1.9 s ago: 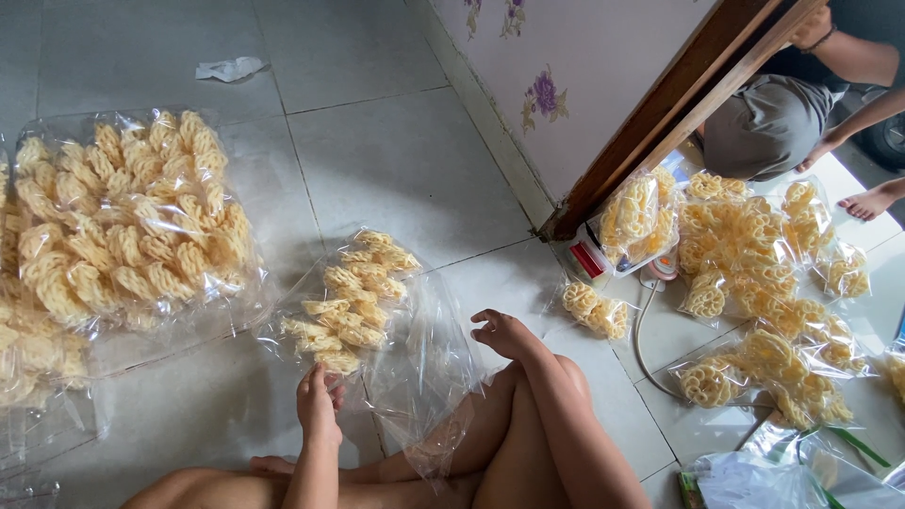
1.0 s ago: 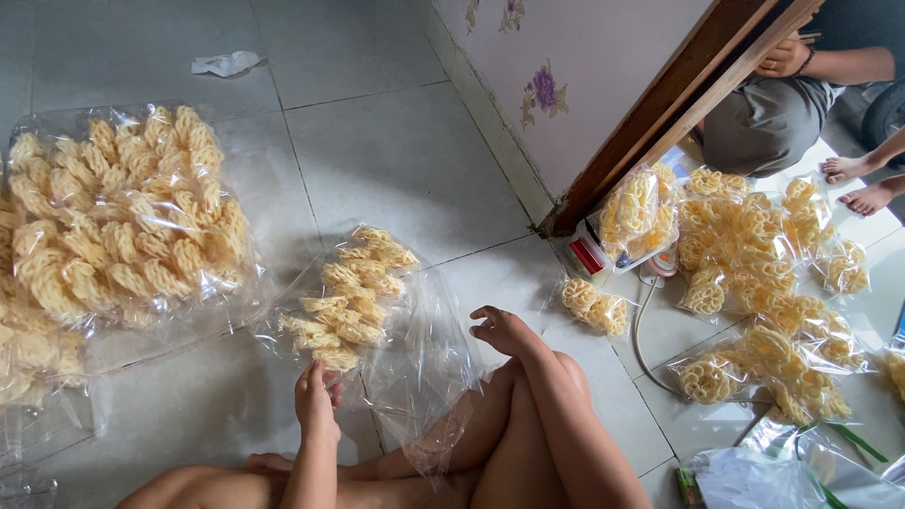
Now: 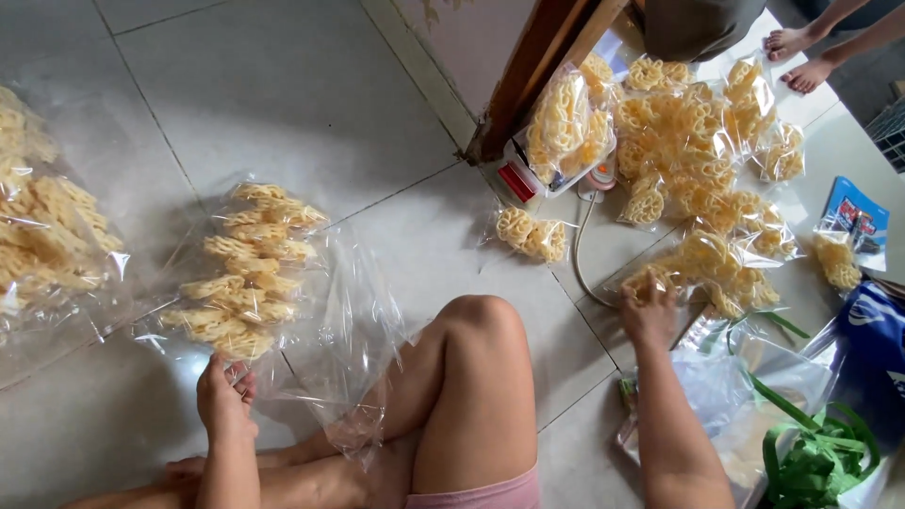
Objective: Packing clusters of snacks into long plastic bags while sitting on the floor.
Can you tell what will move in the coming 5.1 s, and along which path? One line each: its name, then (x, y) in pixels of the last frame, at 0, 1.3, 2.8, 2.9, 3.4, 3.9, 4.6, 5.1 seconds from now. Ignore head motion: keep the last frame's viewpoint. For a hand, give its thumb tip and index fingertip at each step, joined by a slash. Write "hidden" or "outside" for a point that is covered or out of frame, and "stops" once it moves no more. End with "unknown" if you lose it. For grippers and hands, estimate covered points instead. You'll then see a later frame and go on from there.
large clear plastic bag partly filled with snack packets: (287, 294) (275, 295) stops
small clear packet of yellow lattice crackers: (651, 284) (575, 291) (583, 273) stops
small clear packet of pale yellow round crackers: (704, 257) (704, 257) (705, 264) (677, 246) (361, 436) (372, 473) (503, 278) (503, 278)
left hand: (215, 360)/(226, 356) (201, 350)/(210, 353) (163, 401)/(145, 391) (192, 401)/(180, 389) (326, 494)/(331, 424) (318, 482)/(365, 459) (246, 423)/(251, 404) (338, 450)/(306, 421)
right hand: (630, 282)/(654, 272) (566, 306)/(596, 306) (742, 297)/(745, 295) (731, 287)/(735, 290) (383, 385)/(388, 366) (401, 474)/(388, 368) (607, 277)/(620, 295) (585, 270)/(589, 277)

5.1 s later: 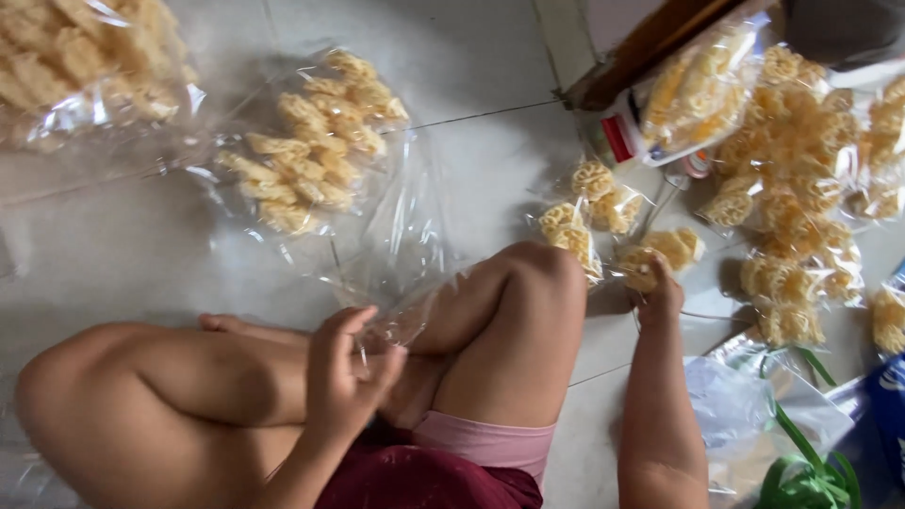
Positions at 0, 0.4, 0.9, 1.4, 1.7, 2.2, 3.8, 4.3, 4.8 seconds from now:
large clear plastic bag partly filled with snack packets: (339, 181) (340, 182) (335, 191) (341, 192) (356, 186) (384, 157) (333, 178) (335, 184) (361, 208)
small clear packet of yellow lattice crackers: (659, 256) (592, 324) (413, 329) (338, 272) (316, 264) (321, 211) (297, 240) (292, 244) hidden
left hand: (394, 347)/(370, 311) (387, 338)/(375, 347) (334, 335)/(324, 350) (291, 273)/(273, 261) (259, 201)/(272, 206) (361, 328)/(334, 268) (267, 205)/(256, 239) (272, 219)/(255, 241) (253, 214)/(236, 231)
right hand: (654, 254)/(653, 263) (642, 333)/(633, 333) (433, 324)/(429, 304) (363, 291)/(371, 244) (337, 293)/(343, 241) (327, 249)/(327, 201) (283, 220)/(296, 199) (295, 211)/(294, 210) (340, 244)/(341, 231)

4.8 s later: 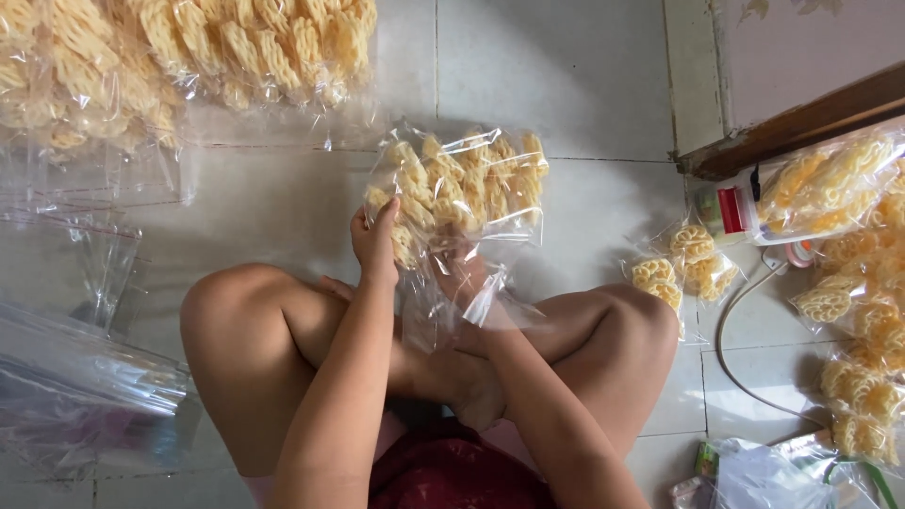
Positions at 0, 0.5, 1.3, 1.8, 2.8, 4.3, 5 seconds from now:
large clear plastic bag partly filled with snack packets: (461, 215) (477, 204) (464, 199) (448, 216) (456, 199) stops
left hand: (397, 197)/(367, 209) (419, 208)/(377, 216) (422, 214)/(412, 227) (383, 190)/(385, 209) (423, 213)/(372, 219) (415, 211)/(360, 227) (412, 207)/(365, 221)
right hand: (448, 242)/(450, 231) (410, 261)/(415, 231) (421, 218)/(435, 208) (454, 236)/(453, 229) (407, 255)/(412, 256) (467, 218)/(484, 184) (444, 219)/(465, 209)

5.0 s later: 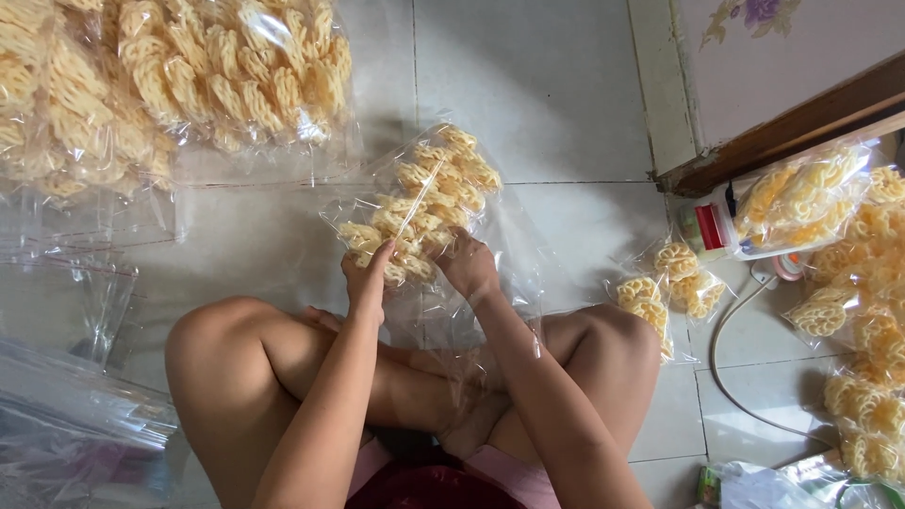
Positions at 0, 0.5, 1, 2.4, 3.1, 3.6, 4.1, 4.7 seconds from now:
large clear plastic bag partly filled with snack packets: (436, 233) (428, 222) (429, 230) (432, 242) (436, 254) (442, 244) (430, 239) (423, 214)
left hand: (393, 238)/(351, 253) (364, 228)/(342, 255) (441, 294)/(379, 244) (347, 221)/(347, 251) (365, 212)/(345, 197) (390, 225)/(373, 200) (354, 233)/(339, 265) (412, 245)/(348, 249)
right hand: (426, 248)/(448, 237) (407, 259)/(429, 235) (426, 276)/(433, 239) (403, 244)/(420, 203) (407, 254)/(420, 212) (417, 243)/(429, 221) (437, 262)/(463, 249) (434, 252)/(434, 230)

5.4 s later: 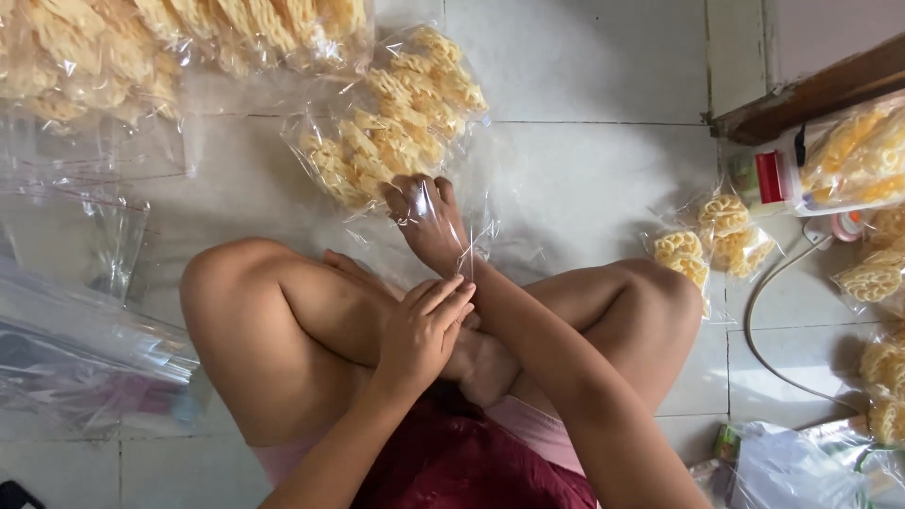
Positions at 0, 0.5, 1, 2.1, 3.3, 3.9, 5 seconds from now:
large clear plastic bag partly filled with snack packets: (413, 158) (413, 170) (442, 187) (445, 172) (423, 159) (437, 181) (424, 191)
left hand: (474, 309)/(479, 289) (491, 343)/(500, 318) (387, 150)/(355, 169) (379, 149)/(369, 178) (378, 145)/(364, 117) (380, 135)/(357, 158) (460, 202)/(448, 151)
right hand: (395, 219)/(388, 185) (392, 206)/(387, 147) (412, 192)/(426, 179) (410, 190)/(436, 153) (387, 190)/(392, 164) (445, 220)/(443, 187) (408, 216)/(417, 187)

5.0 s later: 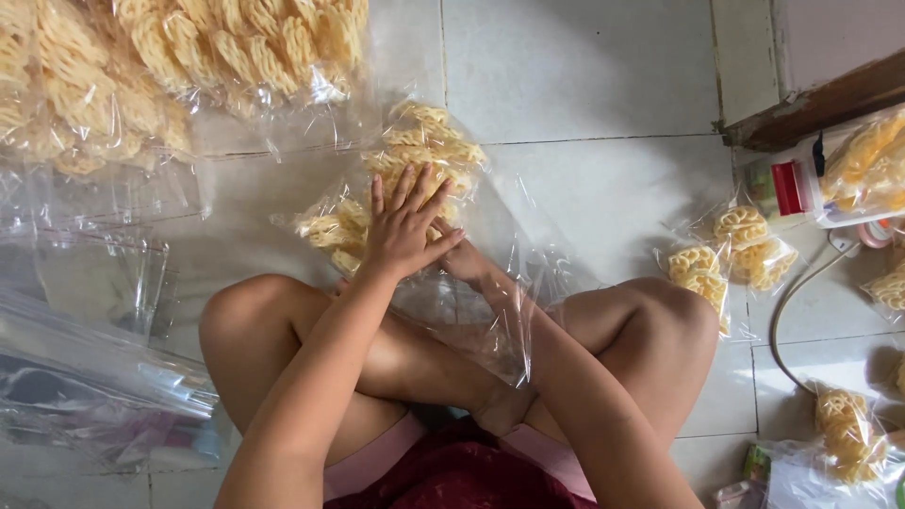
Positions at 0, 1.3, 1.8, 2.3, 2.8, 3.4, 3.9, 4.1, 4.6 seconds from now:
large clear plastic bag partly filled with snack packets: (427, 223) (427, 196) (423, 196) (423, 202) (412, 193) (462, 231) (482, 235) (473, 237) (459, 222)
left hand: (463, 233)/(450, 182) (431, 197)/(374, 136) (432, 199)/(379, 139) (433, 196)/(382, 136) (486, 286)/(476, 201) (477, 271)/(480, 240) (415, 198)/(406, 193) (399, 197)/(397, 186) (385, 197)/(391, 196)
right hand: (413, 250)/(420, 218) (431, 235)/(429, 207) (426, 196)/(437, 176) (423, 248)/(445, 225) (411, 225)/(422, 215) (463, 262)/(462, 218) (473, 252)/(478, 239) (457, 242)/(471, 213) (428, 229)/(428, 192)

